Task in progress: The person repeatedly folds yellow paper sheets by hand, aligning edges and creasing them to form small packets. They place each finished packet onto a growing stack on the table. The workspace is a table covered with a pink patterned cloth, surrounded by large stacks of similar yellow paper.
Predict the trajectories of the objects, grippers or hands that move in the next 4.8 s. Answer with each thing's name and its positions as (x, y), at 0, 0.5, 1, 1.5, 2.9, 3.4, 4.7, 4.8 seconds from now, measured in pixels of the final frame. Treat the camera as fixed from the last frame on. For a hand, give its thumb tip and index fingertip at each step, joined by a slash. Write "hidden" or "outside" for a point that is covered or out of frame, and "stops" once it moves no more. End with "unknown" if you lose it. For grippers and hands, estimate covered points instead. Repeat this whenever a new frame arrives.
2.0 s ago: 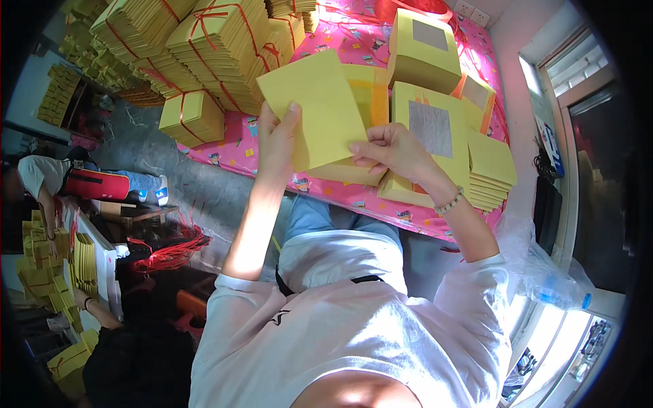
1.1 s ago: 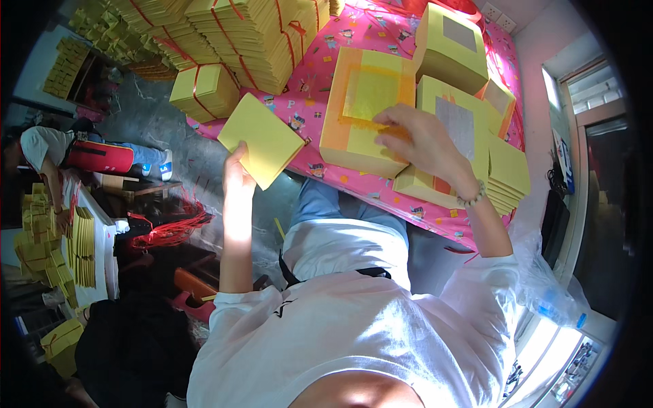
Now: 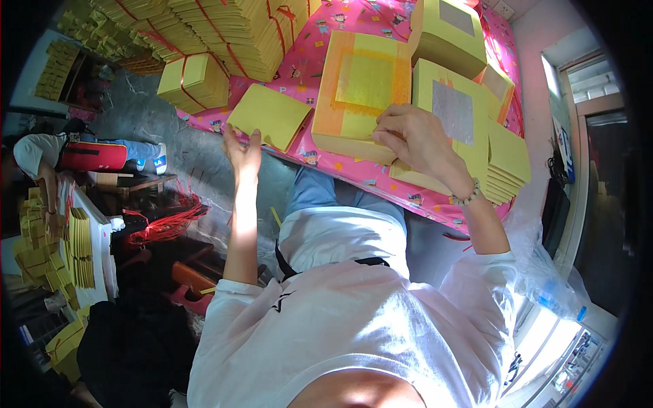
yellow paper sheet with gold and orange print: (364, 85) (365, 84) (376, 77) (361, 75) (384, 85) (384, 77) (384, 87) (384, 87)
left hand: (253, 129)/(239, 120) (327, 140)/(322, 113) (332, 104)/(346, 87) (334, 96)/(340, 71) (365, 69)/(371, 60) (367, 80)/(364, 56) (371, 71)/(374, 65) (371, 71)/(373, 65)
right hand: (383, 137)/(384, 135) (381, 132)/(386, 132) (401, 96)/(417, 69) (386, 109)/(403, 49) (396, 94)/(394, 71) (391, 99)/(395, 71) (397, 78)/(392, 73) (397, 78)/(392, 73)

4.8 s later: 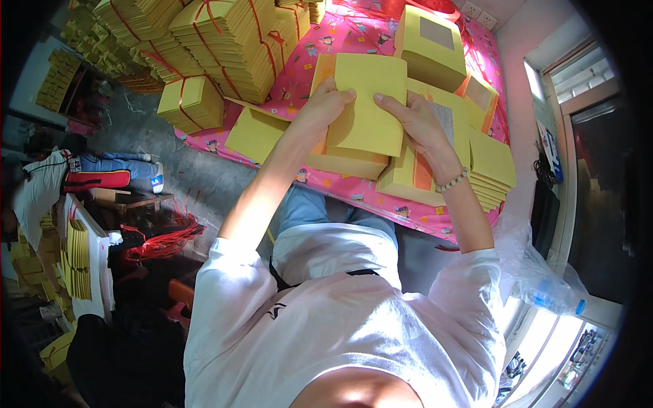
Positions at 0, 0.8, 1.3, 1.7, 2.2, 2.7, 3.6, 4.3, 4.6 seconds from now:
yellow paper sheet with gold and orange print: (367, 105) (358, 123) (363, 130) (343, 130) (329, 126) (309, 125) (250, 178) (256, 132) (260, 133)
left hand: (355, 91)/(357, 85) (337, 117)/(334, 103) (337, 125)/(329, 113) (322, 124)/(318, 114) (305, 125)/(302, 112) (288, 129)/(283, 114) (241, 187)/(243, 177) (248, 140)/(247, 131) (254, 141)/(247, 133)
right hand: (378, 96)/(374, 92) (381, 99)/(375, 94) (392, 113)/(386, 100) (368, 128)/(364, 128) (356, 146)/(354, 147) (353, 161)/(356, 163) (290, 105)/(294, 95) (287, 162)/(295, 155) (279, 114)/(286, 113)

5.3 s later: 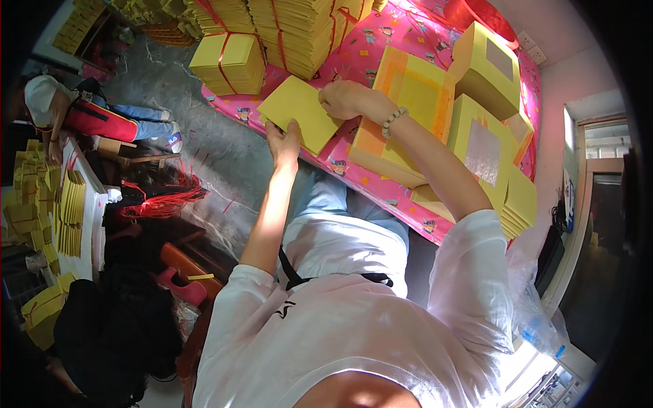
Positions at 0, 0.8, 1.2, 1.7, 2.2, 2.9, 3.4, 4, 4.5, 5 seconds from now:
yellow paper sheet with gold and orange print: (300, 113) (299, 114) (308, 113) (313, 115) (329, 117) stops
left hand: (294, 120)/(284, 113) (290, 133)/(271, 110) (304, 131)/(301, 115) (314, 126)/(310, 110) (364, 158)/(357, 116) (359, 151)/(360, 120) stops
right hand: (327, 105)/(334, 107) (332, 111)/(330, 109) (367, 113)/(364, 105) (426, 162)/(424, 140) (420, 173)/(423, 139) (425, 165)/(423, 160) (425, 156)/(429, 153) stops

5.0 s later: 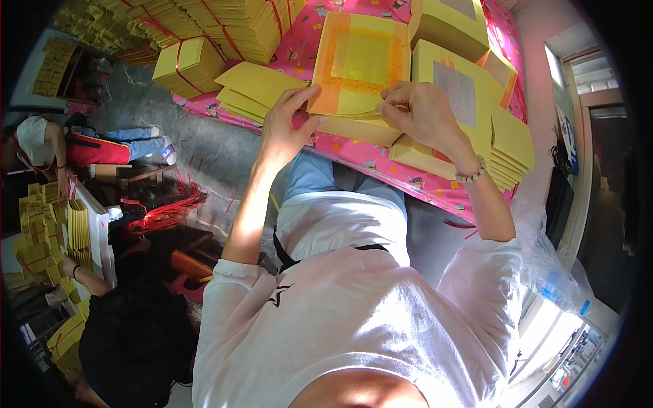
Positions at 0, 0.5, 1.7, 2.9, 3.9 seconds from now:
yellow paper sheet with gold and orange print: (361, 63) (363, 57) (347, 49) (399, 79) (381, 61)
left hand: (321, 119)/(316, 88) (347, 115)/(346, 82) (302, 86)/(287, 67) (375, 82)/(357, 48) (371, 51)/(375, 37)
right hand: (386, 107)/(393, 108) (388, 96)/(392, 94) (437, 25)/(412, 17) (408, 42)/(383, 29) (398, 61)/(389, 52)

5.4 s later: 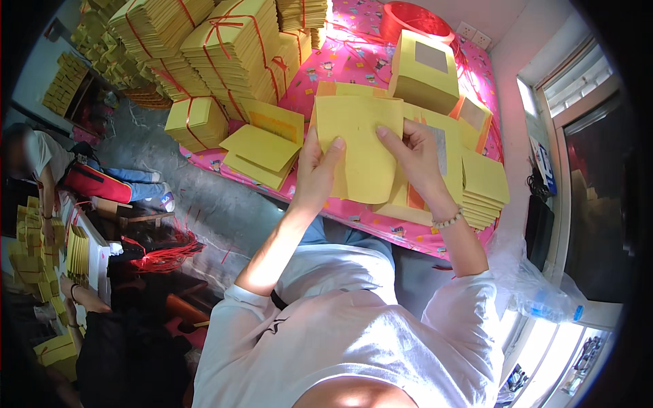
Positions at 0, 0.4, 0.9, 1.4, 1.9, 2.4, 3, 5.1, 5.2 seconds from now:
yellow paper sheet with gold and orange print: (273, 122) (273, 122) (273, 122) (273, 122) (273, 122) (273, 122) (267, 137) hidden hidden
yellow paper sheet with gold and orange print: (358, 147) (352, 157) (350, 147) (337, 138) (339, 158) (333, 177) (354, 110) (258, 152) (257, 152)
left hand: (342, 140)/(339, 118) (336, 144)/(335, 125) (331, 131)/(336, 118) (321, 127)/(320, 112) (320, 150)/(319, 135) (322, 171)/(321, 154) (279, 127)/(287, 99) (280, 170)/(266, 153) (282, 171)/(267, 152)
right hand: (381, 133)/(374, 125) (379, 132)/(372, 133) (363, 151)/(366, 156) (361, 165)/(361, 165) (369, 143)/(370, 152) (371, 137)/(368, 145) (395, 113)/(386, 113) (274, 143)/(276, 128) (272, 137)/(273, 124)

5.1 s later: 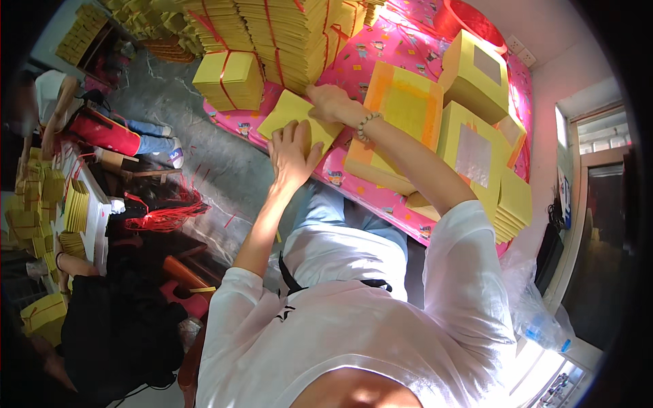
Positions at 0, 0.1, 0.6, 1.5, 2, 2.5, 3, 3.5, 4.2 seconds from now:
yellow paper sheet with gold and orange print: (401, 115) (401, 115) (401, 115) (424, 132) (424, 131) (434, 127) (431, 109) (440, 124) (435, 132)
left hand: (317, 144)/(303, 123) (318, 145)/(304, 122) (314, 139)/(305, 120) (355, 159)/(359, 139) (357, 158)/(360, 142) (378, 155)/(384, 137) (377, 120)/(383, 107) (384, 126)/(387, 101) (402, 119)/(404, 96)
right hand: (312, 114)/(316, 98) (313, 107)/(316, 93) (412, 176)/(415, 158) (415, 167)/(417, 168) (413, 165)/(417, 164) (420, 160)/(422, 156) (428, 129)/(449, 91) (408, 159)/(419, 104) (427, 117)/(421, 101)

